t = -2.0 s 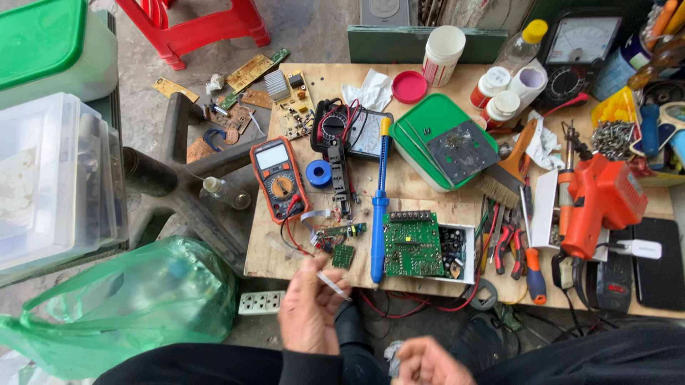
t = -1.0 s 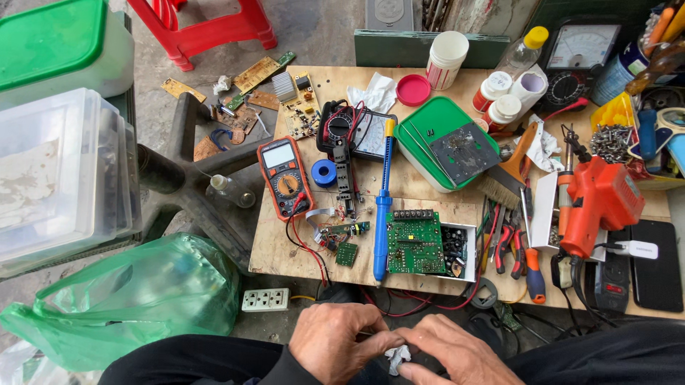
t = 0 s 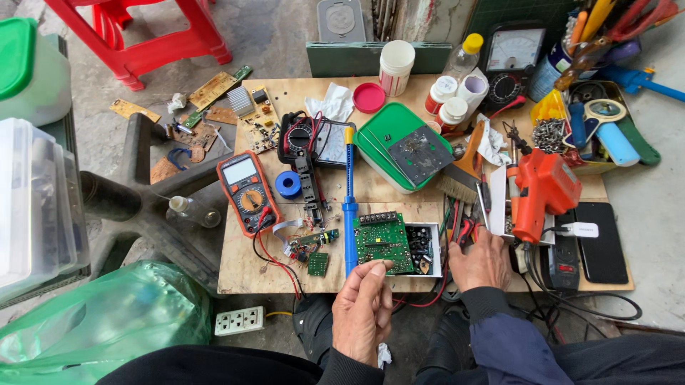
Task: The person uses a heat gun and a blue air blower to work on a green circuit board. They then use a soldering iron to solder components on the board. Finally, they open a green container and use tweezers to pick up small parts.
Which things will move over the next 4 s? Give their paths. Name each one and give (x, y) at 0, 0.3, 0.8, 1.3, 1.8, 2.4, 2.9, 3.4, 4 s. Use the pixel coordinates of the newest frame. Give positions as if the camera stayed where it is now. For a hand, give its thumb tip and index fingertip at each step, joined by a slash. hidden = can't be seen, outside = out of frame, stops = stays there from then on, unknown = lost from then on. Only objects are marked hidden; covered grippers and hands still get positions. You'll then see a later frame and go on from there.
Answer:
thin grey ribbon cable: (390, 295) (393, 286) (395, 277) hidden hidden hidden (387, 293) (377, 301) (386, 303)
red and black long-nose pliers: (466, 231) (464, 235) (484, 306) (429, 318) (430, 318) (437, 312) (435, 307) (483, 242) (464, 252)
left hand: (379, 266)/(391, 264) (381, 270)/(391, 266) (393, 282)/(398, 269) (389, 287)/(391, 281) (389, 286)/(389, 281) (370, 322)/(379, 306) (360, 326)/(368, 296) (363, 328)/(384, 315) (372, 333)/(381, 312)
right hand: (454, 244)/(482, 231) (458, 240)/(475, 236) (481, 313)/(457, 288) (426, 338)/(428, 296) (425, 333)/(428, 293) (430, 327)/(435, 293) (428, 317)/(435, 291) (470, 255)/(472, 255) (416, 283)/(394, 275)

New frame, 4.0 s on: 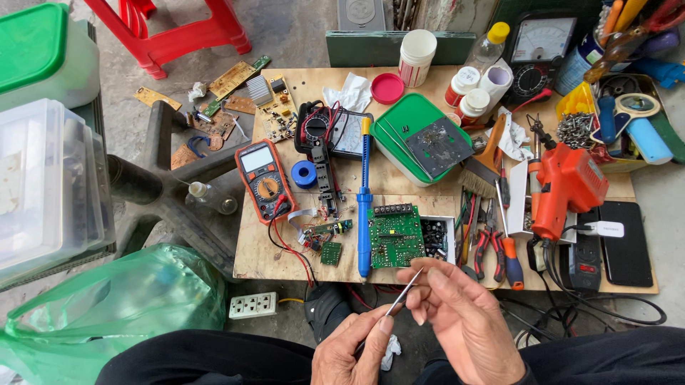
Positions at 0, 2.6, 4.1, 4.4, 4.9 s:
thin grey ribbon cable: (402, 293) (387, 369) (266, 248) stops
left hand: (388, 322)/(397, 302) outside/(360, 384) (265, 277)/(258, 271) (274, 278)/(271, 265) (307, 268)/(310, 255)
right hand: (434, 275)/(411, 266) (512, 265)/(462, 293) (407, 133)/(414, 132) (416, 127)/(417, 128) (421, 124)/(417, 124)

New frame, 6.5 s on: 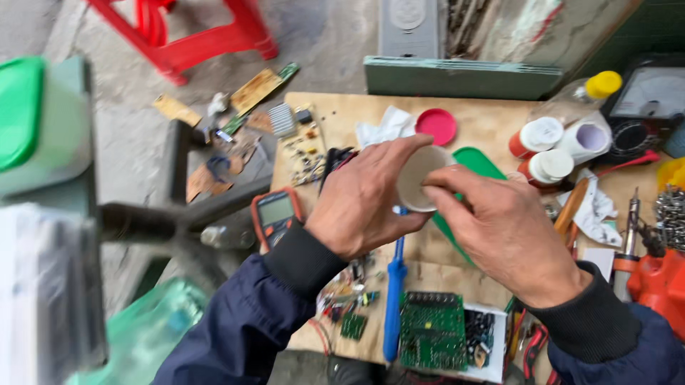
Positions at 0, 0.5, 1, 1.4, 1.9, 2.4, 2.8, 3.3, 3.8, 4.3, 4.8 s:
white plastic jar: (424, 179) (331, 327) (253, 361) (251, 321) (285, 368) (334, 312) (430, 250) (417, 257) stops
large green circuit board: (432, 332) (432, 332) (423, 323) (473, 318) (486, 312) (434, 338) (431, 331) (435, 334) stops
left hand: (427, 213)/(427, 142) (355, 352)/(318, 276) (284, 370)/(236, 333) (274, 328)/(232, 300) (316, 384)/(267, 335) (366, 335)/(317, 264) (439, 273)/(422, 218) (427, 281)/(401, 236) (424, 190)/(411, 178) (440, 185)/(411, 181) (444, 185)/(426, 185)
right hand: (435, 196)/(429, 186) (402, 321)/(399, 319) (426, 360)/(423, 285) (457, 360)/(493, 272) (466, 356)/(509, 274) (426, 380)/(449, 299) (425, 369)/(441, 301) (450, 248)/(507, 191) (449, 246)/(509, 187) (454, 253)/(507, 200) (454, 250)/(507, 198)

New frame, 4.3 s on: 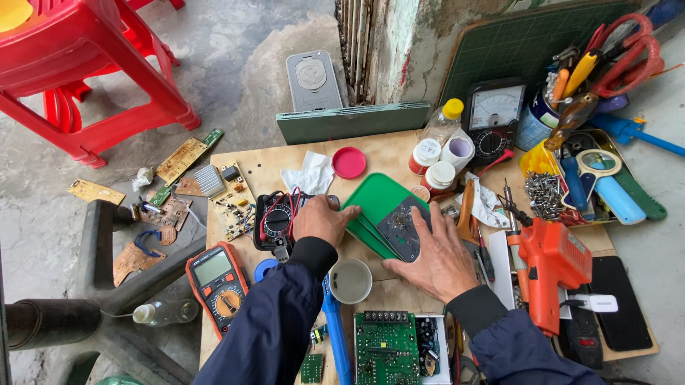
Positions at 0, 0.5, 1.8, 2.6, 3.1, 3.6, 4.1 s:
small green container lid: (387, 216) (384, 215) (385, 214) (388, 213) (389, 203) (420, 143) (447, 146)
dark grey phone back plate: (407, 228) (406, 227) (407, 226) (409, 223) (413, 212) (450, 157) (473, 163)
metal tweezers: (372, 232) (371, 231) (377, 233) (385, 227) (388, 221) (409, 169) (430, 170)
left hand: (359, 210)/(336, 212) (364, 209)/(351, 213) (374, 204)/(362, 213) (383, 203)/(376, 212) (381, 191)/(374, 206) (382, 146)/(382, 163) (365, 221)/(365, 221)
right hand: (384, 265)/(415, 210) (381, 262)/(414, 209) (376, 268)/(407, 205) (379, 258)/(398, 199) (383, 248)/(401, 188) (410, 212)/(425, 131) (429, 206)/(450, 138)

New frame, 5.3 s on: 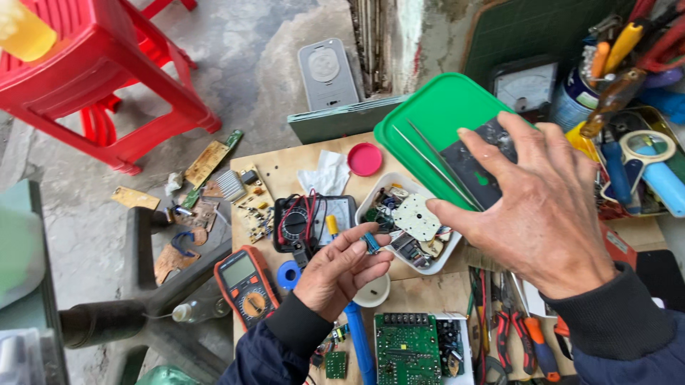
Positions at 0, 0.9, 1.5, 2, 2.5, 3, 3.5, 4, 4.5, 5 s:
small green container lid: (455, 142) (448, 149) (441, 150) (437, 151) (432, 152) (428, 153) (418, 143) (419, 139) (425, 136) (426, 138)
dark grey phone back plate: (484, 160) (478, 165) (471, 166) (466, 166) (462, 167) (456, 168) (443, 162) (443, 159) (450, 156) (450, 158)
metal tweezers: (439, 167) (435, 172) (430, 173) (426, 173) (422, 174) (418, 174) (400, 165) (401, 162) (408, 158) (408, 159)
left hand: (363, 246)/(376, 227) (362, 251)/(372, 230) (365, 250)/(375, 230) (363, 249)/(374, 229) (357, 245)/(369, 230) (354, 246)/(362, 240) (408, 251)/(402, 258) (420, 251)/(418, 241) (368, 207)/(365, 215) (367, 227)/(365, 233)
right hand: (437, 210)/(466, 135) (431, 217)/(457, 142) (427, 217)/(450, 142) (423, 218)/(445, 142) (419, 218)/(441, 143) (417, 217)/(437, 145) (402, 207)/(426, 135) (404, 204)/(429, 133) (409, 199)/(436, 131) (408, 200)/(437, 132)

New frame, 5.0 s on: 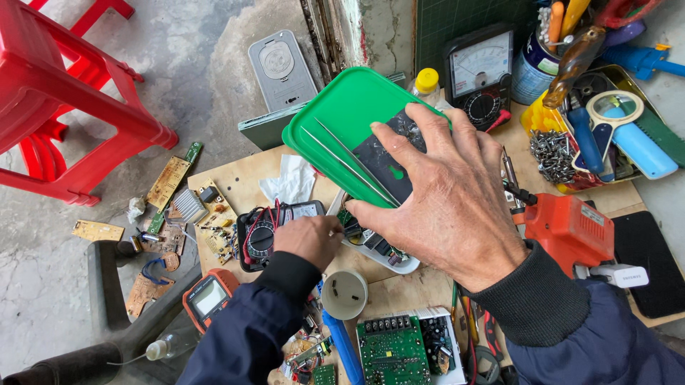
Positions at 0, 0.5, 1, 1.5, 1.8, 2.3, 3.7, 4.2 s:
small green container lid: (366, 137) (366, 134) (372, 137) (372, 146) (368, 150) (376, 205) (361, 239) (367, 231)
dark grey phone back plate: (396, 155) (395, 153) (405, 153) (401, 159) (400, 162) (399, 215) (383, 247) (391, 238)
metal tweezers: (351, 163) (351, 161) (359, 160) (361, 167) (363, 171) (370, 222) (347, 258) (354, 252)
blue capacitor: hidden hidden hidden (340, 265) (334, 264) hidden outside hidden
black capacitor: hidden hidden hidden (350, 242) (345, 244) (303, 270) outside hidden
left hand: (335, 230)/(336, 236) (359, 227)/(361, 227) (351, 237)/(352, 238) (342, 250)/(350, 229) (333, 241)/(351, 227) (292, 272)/(299, 258) outside/(348, 384) (306, 298)/(315, 286)
right hand: (358, 208)/(378, 127) (358, 205)/(379, 122) (364, 203)/(387, 126) (363, 210)/(386, 133) (367, 212)/(384, 138) (373, 255)/(390, 197) (358, 279)/(378, 198) (378, 283)/(381, 204)

